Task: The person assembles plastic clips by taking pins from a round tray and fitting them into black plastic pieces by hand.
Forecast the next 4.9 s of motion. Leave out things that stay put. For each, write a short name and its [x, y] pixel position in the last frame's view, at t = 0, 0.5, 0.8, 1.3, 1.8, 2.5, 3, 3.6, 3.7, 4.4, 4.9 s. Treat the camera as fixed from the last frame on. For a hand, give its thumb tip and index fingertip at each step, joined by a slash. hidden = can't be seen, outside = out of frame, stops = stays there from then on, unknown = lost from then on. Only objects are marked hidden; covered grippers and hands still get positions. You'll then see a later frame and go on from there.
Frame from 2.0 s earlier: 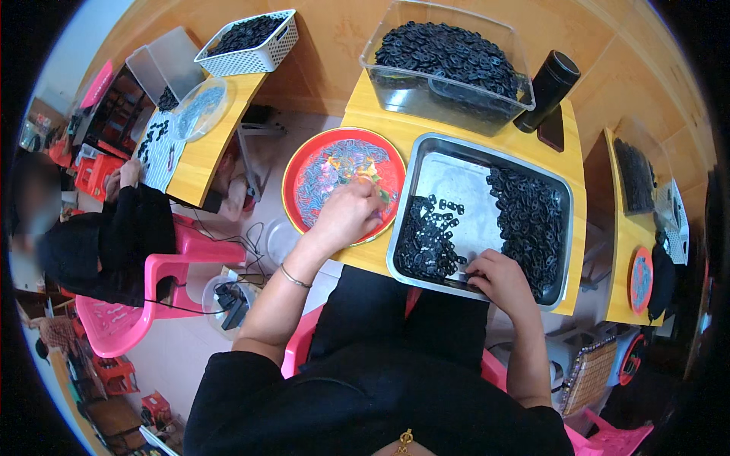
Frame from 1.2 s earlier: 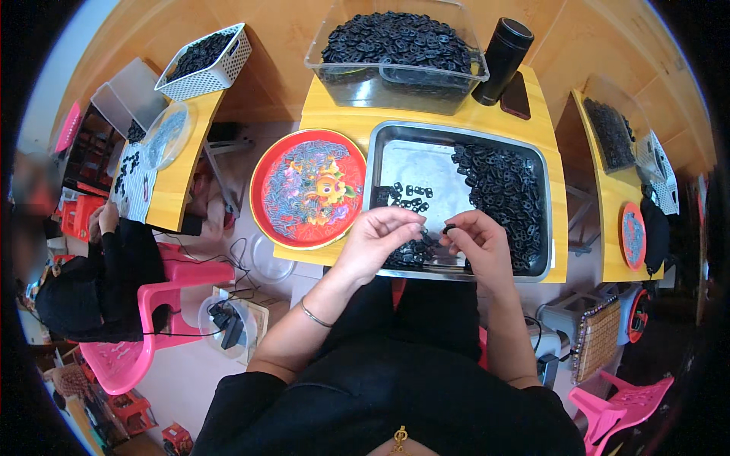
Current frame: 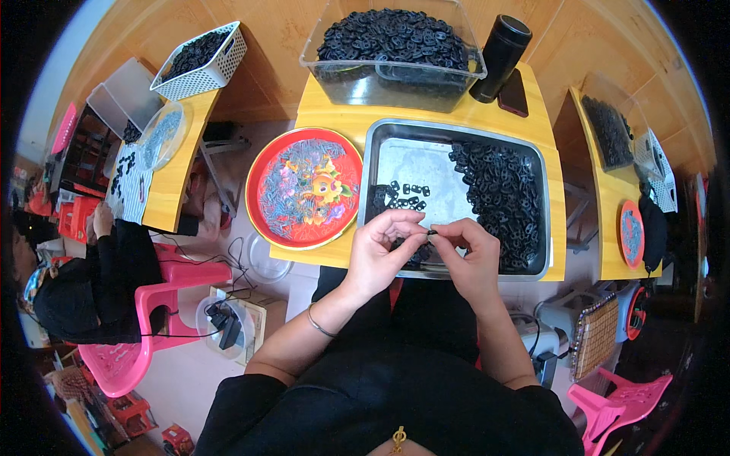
small black plastic clip piece: [431, 233] [430, 237] [432, 234] [451, 223] [434, 236] [477, 222] [474, 226] [466, 224] [471, 222] [434, 221] [391, 208]
black plastic clip frame: hidden hidden hidden hidden hidden hidden hidden hidden hidden [455, 219] [402, 207]
left hand: [424, 235]/[422, 213] [422, 230]/[423, 231] [427, 233]/[427, 230] [212, 265]/[167, 103] [166, 251]/[132, 180] [421, 210]/[430, 191] [468, 225]/[471, 221] [460, 225]/[461, 221] [463, 225]/[465, 216] [434, 215]/[440, 210] [386, 210]/[392, 191]
right hand: [438, 235]/[439, 227] [439, 235]/[440, 226] [438, 236]/[440, 229] [456, 225]/[456, 217] [447, 238]/[447, 227] [482, 227]/[484, 216] [481, 230]/[479, 218] [473, 228]/[474, 219] [478, 225]/[478, 217] [459, 222]/[460, 212] [410, 213]/[410, 200]

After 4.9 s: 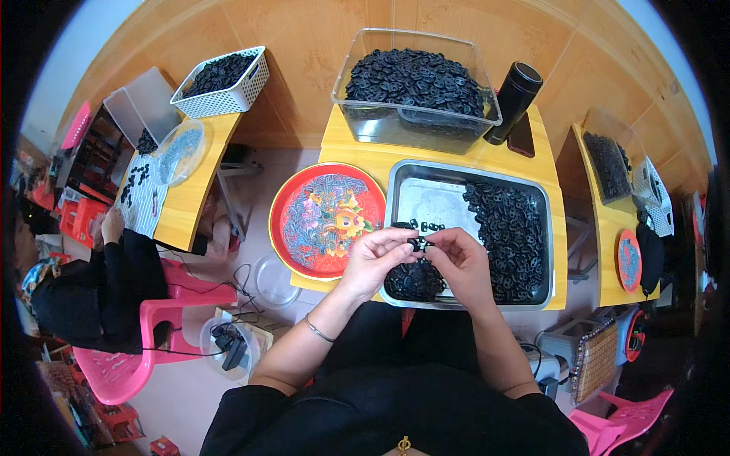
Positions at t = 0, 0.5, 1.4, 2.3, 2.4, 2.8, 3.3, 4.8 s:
small black plastic clip piece: [415, 244] [411, 240] [414, 247] [421, 267] [421, 268] [420, 260] hidden hidden
black plastic clip frame: [425, 244] [415, 244] [419, 247] [424, 268] [423, 269] [423, 261] hidden hidden
left hand: [411, 245]/[417, 229] [405, 243]/[406, 228] [409, 249]/[414, 237] [415, 257]/[407, 244] [415, 258]/[408, 243] [413, 250]/[409, 234] [428, 115]/[426, 107] [373, 230]/[369, 228]
right hand: [433, 249]/[433, 238] [424, 245]/[426, 234] [422, 253]/[426, 240] [423, 276]/[426, 261] [423, 276]/[426, 261] [423, 270]/[425, 252] [456, 248]/[457, 232] unknown

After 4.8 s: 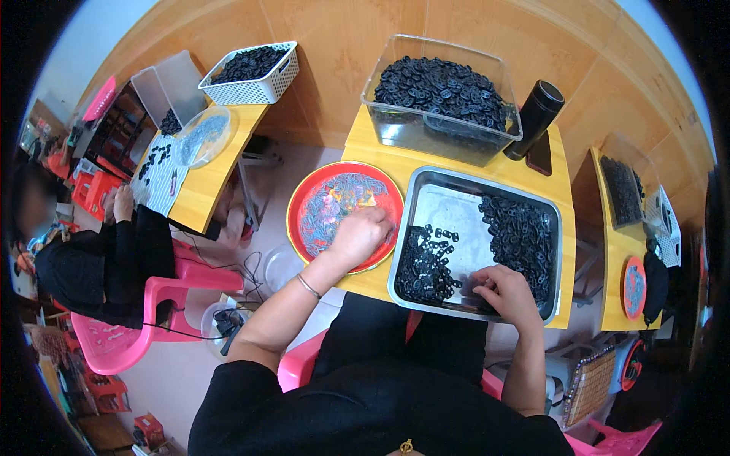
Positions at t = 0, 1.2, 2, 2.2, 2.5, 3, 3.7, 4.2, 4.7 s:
left hand: [388, 230]/[384, 228] [382, 220]/[383, 216] [386, 231]/[383, 228] [382, 226]/[382, 223] [395, 236]/[393, 232] [430, 263]/[436, 256] [440, 266]/[440, 246] [443, 267]/[442, 243] [441, 263]/[443, 259]

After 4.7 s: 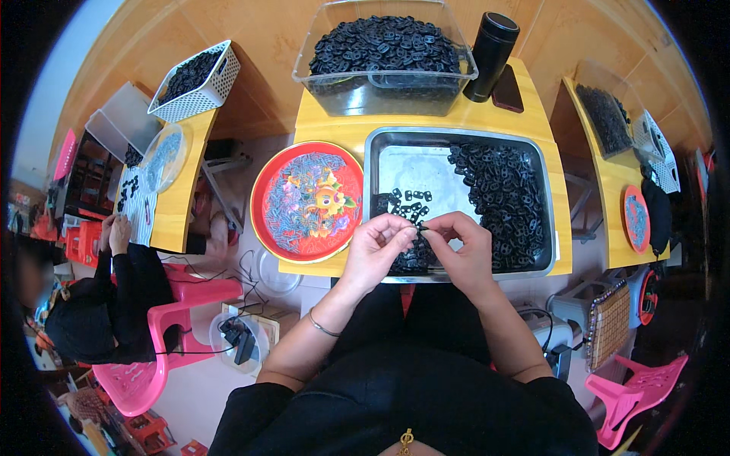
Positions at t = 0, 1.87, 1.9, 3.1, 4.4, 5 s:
small black plastic clip piece: [419, 228] [416, 230] [415, 230] [412, 232] [414, 250] [415, 258]
black plastic clip frame: hidden [452, 218] [449, 219] [422, 232] [418, 252] [419, 260]
left hand: [414, 231]/[415, 226] [409, 227]/[415, 218] [409, 228]/[414, 218] [402, 231]/[402, 219] [405, 245]/[396, 232] [409, 255]/[399, 234]
right hand: [433, 230]/[433, 222] [453, 222]/[455, 210] [451, 223]/[452, 211] [429, 235]/[431, 223] [423, 265]/[415, 235] [424, 269]/[419, 247]

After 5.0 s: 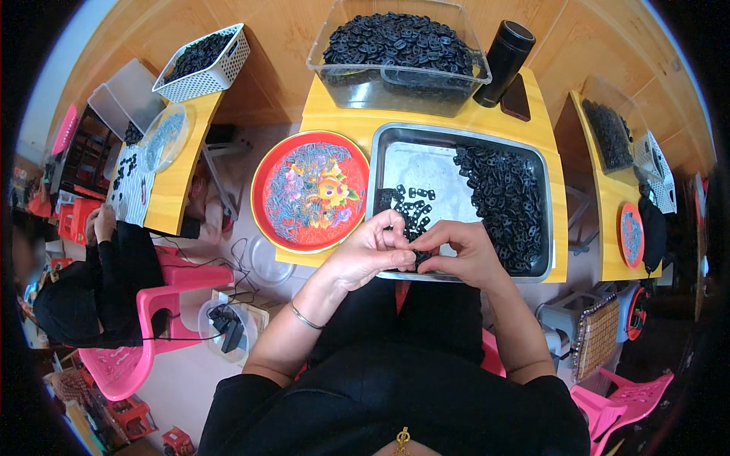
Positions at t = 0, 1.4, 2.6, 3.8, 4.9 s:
left hand: [411, 251]/[403, 229] [418, 88]/[410, 80] [355, 174]/[358, 170] [359, 182]/[356, 179] [412, 218]/[407, 202]
right hand: [425, 266]/[422, 243] [450, 217]/[445, 195] [441, 259]/[442, 246] [443, 248]/[443, 241] [444, 215]/[440, 207]

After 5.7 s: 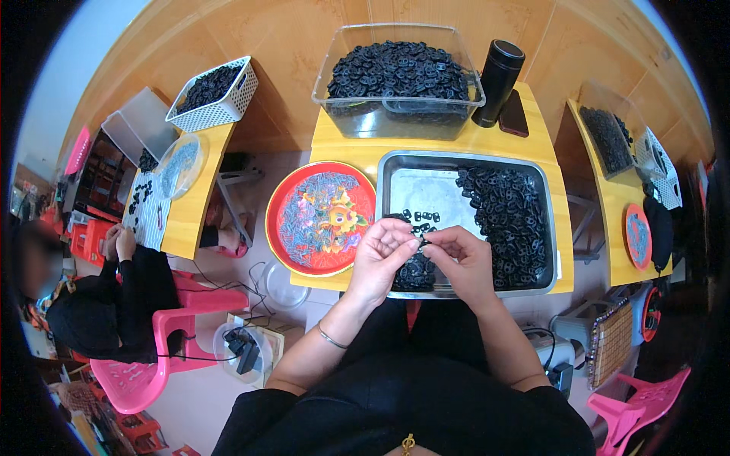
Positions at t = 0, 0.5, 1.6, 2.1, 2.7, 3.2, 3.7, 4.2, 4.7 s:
small black plastic clip piece: [423, 241] [423, 240] [444, 263] [444, 263] [444, 263] [445, 269] [440, 250] [437, 247] [423, 241]
black plastic clip frame: hidden hidden [451, 231] [485, 230] [487, 231] [473, 245] [461, 252] [441, 247] [433, 244]
left hand: [417, 241]/[411, 225] [419, 243]/[406, 214] [425, 243]/[426, 243] [441, 263]/[441, 255] [442, 244]/[444, 235] [429, 279]/[435, 270] [439, 256]/[437, 246] [429, 251]/[430, 242] [417, 244]/[418, 231]
right hand: [431, 247]/[432, 234] [433, 246]/[431, 235] [456, 237]/[453, 223] [492, 234]/[491, 224] [496, 238]/[493, 227] [481, 246]/[479, 237] [467, 252]/[466, 245] [449, 249]/[448, 240] [441, 248]/[441, 237]

